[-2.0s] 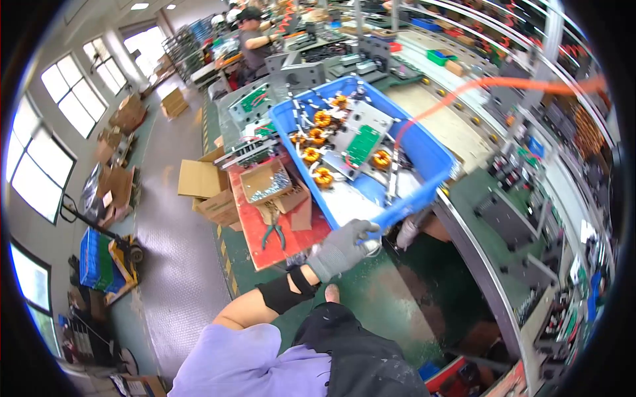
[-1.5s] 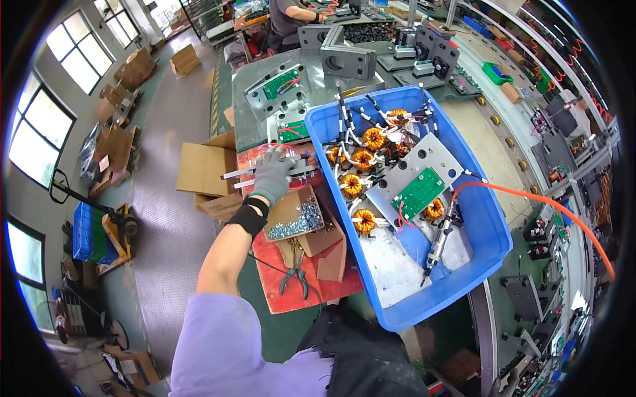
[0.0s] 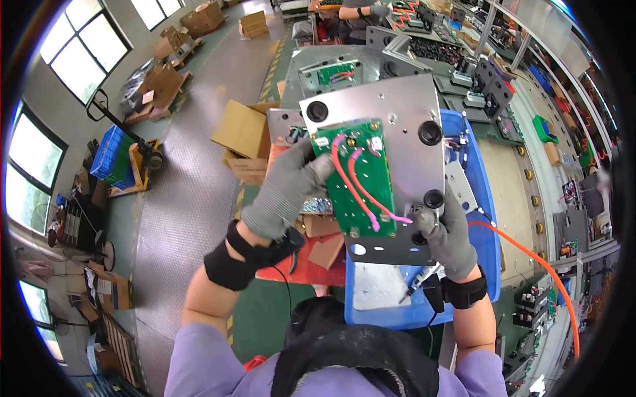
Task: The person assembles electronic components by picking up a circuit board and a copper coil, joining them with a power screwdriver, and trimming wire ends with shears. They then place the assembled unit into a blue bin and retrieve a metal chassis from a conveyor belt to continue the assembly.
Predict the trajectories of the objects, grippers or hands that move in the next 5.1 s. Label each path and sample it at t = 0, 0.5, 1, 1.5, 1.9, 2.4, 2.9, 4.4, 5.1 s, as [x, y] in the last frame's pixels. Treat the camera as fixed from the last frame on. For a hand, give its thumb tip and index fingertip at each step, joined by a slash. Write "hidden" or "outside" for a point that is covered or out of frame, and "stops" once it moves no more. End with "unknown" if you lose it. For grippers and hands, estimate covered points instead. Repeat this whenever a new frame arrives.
metal plate with green circuit board: [376, 169] [420, 259] [398, 250] [374, 266] stops
power screwdriver with orange hose: [421, 279] [421, 279] [421, 279] [428, 274] [427, 274] [447, 299] [434, 323] [382, 284] [461, 273]
brass screw: hidden hidden hidden hidden hidden hidden hidden [344, 243] [458, 232]
left hand: [336, 154]/[333, 147] [374, 252]/[372, 215] [357, 262]/[357, 253] [378, 241]/[365, 226] [282, 219]/[275, 217] [323, 221]/[320, 219] [336, 226]/[337, 224] [338, 236]/[342, 227] [341, 164]/[342, 158]
right hand: [416, 219]/[421, 176] [444, 269]/[441, 249] [423, 288]/[415, 267] [435, 271]/[430, 265] [433, 269]/[428, 268] [450, 315]/[453, 301] [424, 337]/[432, 321] [390, 309]/[399, 288] [441, 297]/[451, 278]

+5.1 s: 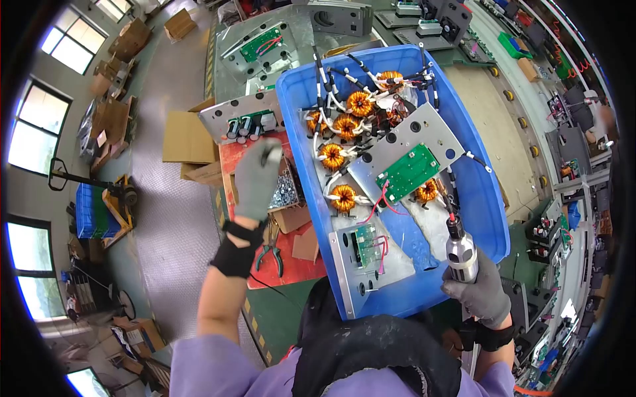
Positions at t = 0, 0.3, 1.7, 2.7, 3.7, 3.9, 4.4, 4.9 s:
power screwdriver with orange hose: [461, 254] [469, 257] [489, 236] [428, 246] [428, 245] [427, 241] [427, 242] [426, 252]
copper coil with white leads: [343, 198] [343, 198] [227, 250] [308, 276] [315, 280] [315, 281] [315, 279] [326, 288]
brass screw: [448, 202] [454, 198] [477, 160] [384, 244] hidden hidden hidden hidden
left hand: [282, 153]/[282, 145] [339, 166]/[331, 157] [190, 241]/[215, 212] [302, 270]/[296, 257] [310, 275]/[303, 262] [311, 276]/[301, 263] [313, 274]/[302, 259] [325, 285]/[314, 269]
right hand: [441, 289]/[450, 259] [452, 286]/[459, 261] [471, 274]/[474, 239] [436, 256]/[435, 241] [432, 254]/[426, 240] [434, 251]/[425, 237] [434, 250]/[424, 236] [430, 255]/[422, 246]

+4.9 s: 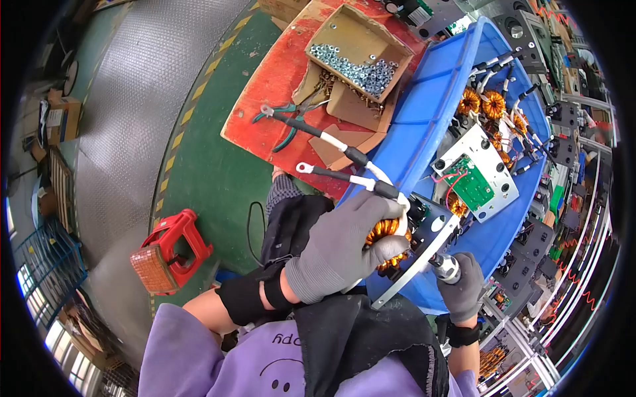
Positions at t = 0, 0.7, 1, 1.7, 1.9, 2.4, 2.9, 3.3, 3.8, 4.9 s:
left hand: [405, 244]/[397, 210] [305, 93]/[310, 68] [349, 68]/[348, 61] [355, 69]/[352, 68] [368, 60]/[363, 57] [419, 203]/[414, 193] [419, 212]/[422, 202] [412, 204]/[415, 201] [416, 205]/[411, 194] [391, 234]/[402, 225]

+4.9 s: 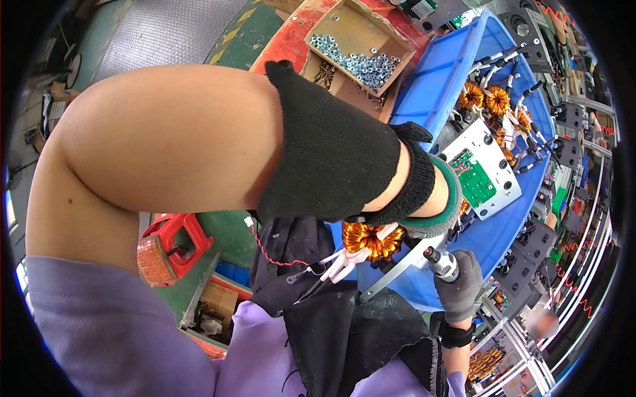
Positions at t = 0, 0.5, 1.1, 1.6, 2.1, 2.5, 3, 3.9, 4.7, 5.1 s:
power screwdriver with orange hose: [444, 265] [444, 265] [443, 273] [444, 288] [441, 287] [442, 293] [434, 280] [446, 284] [433, 277] [440, 309]
brass screw: hidden hidden hidden hidden hidden hidden hidden hidden [442, 240] [414, 250]
left hand: [388, 227]/[400, 218] [404, 225]/[410, 216] [395, 231]/[404, 223] [396, 232]/[407, 224] [404, 235]/[415, 227] [400, 231]/[413, 225] [417, 46]/[420, 43] [362, 93]/[369, 88] [440, 223]/[453, 193] [366, 274]/[431, 209]
right hand: [441, 269]/[452, 258] [440, 270]/[452, 259] [439, 280]/[452, 269] [442, 300]/[456, 291] [444, 302]/[458, 292] [445, 305]/[459, 293] [444, 293]/[463, 279] [449, 300]/[467, 288] [412, 302]/[451, 273] [424, 322]/[449, 302]

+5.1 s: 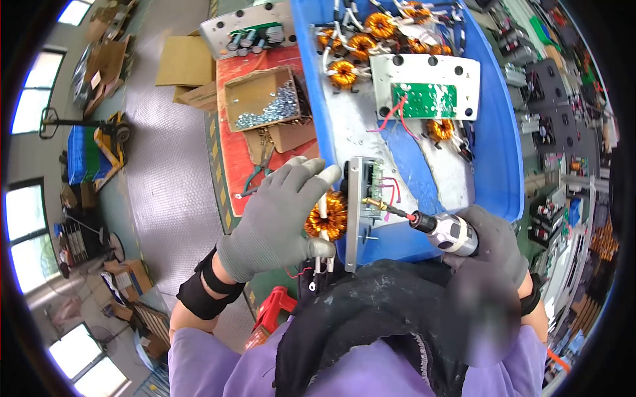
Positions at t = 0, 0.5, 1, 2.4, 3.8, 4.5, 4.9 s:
power screwdriver with orange hose: [452, 234] [445, 244] [435, 241] [422, 238] [423, 238] [423, 238] [431, 233]
green-handled pliers: [258, 173] [258, 173] [258, 173] [249, 139] [264, 113] [260, 115] [208, 240]
brass screw: [374, 203] [384, 237] [370, 238] hidden hidden hidden hidden
left hand: [332, 247]/[332, 169] [347, 225]/[345, 197] [342, 218]/[339, 193] [247, 167]/[247, 149] [256, 122]/[253, 120] [254, 133]/[251, 124] [220, 254]/[222, 232]
right hand: [446, 257]/[454, 221] [462, 254]/[461, 233] [453, 243]/[450, 229] [443, 245]/[444, 224] [445, 247]/[444, 221] [444, 242]/[444, 220] [443, 241]/[442, 218]

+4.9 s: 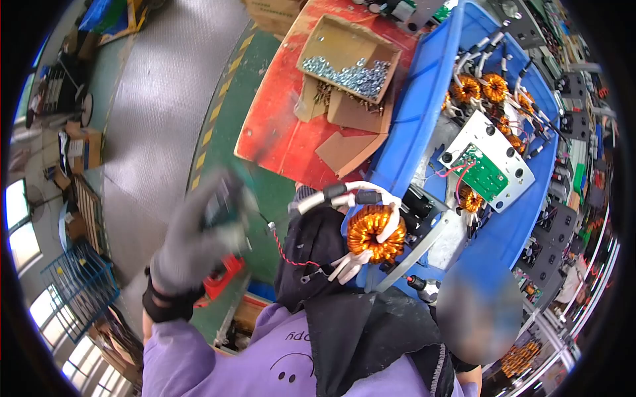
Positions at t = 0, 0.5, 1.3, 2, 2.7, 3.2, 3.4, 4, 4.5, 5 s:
metal plate with green circuit board: [415, 244] [415, 244] [415, 244] [415, 244] [415, 244] [415, 244] [415, 244] [427, 249] [533, 288] [514, 54]
power screwdriver with orange hose: [428, 290] [430, 288] [429, 291] [431, 287] [443, 286] [447, 282] [445, 287] [460, 297] stops
green-handled pliers: [231, 206] [305, 295] [328, 297] [336, 289] [329, 301] [294, 132] hidden hidden hidden [425, 192]
left hand: [236, 229]/[250, 199] [282, 332]/[305, 315] [302, 327]/[323, 299] [297, 325]/[318, 308] [293, 334]/[309, 309] [293, 152]/[285, 132] [289, 116]/[301, 105] [408, 280]/[412, 223] [545, 316]/[546, 300] [525, 18]/outside
right hand: [432, 301]/[446, 285] [434, 303]/[446, 284] [434, 305]/[451, 286] [444, 292]/[456, 279] [461, 289]/[461, 280] [461, 287]/[460, 277] [457, 295]/[457, 283] [463, 303]/[473, 295] [465, 305]/[478, 294] [464, 304]/[478, 293]

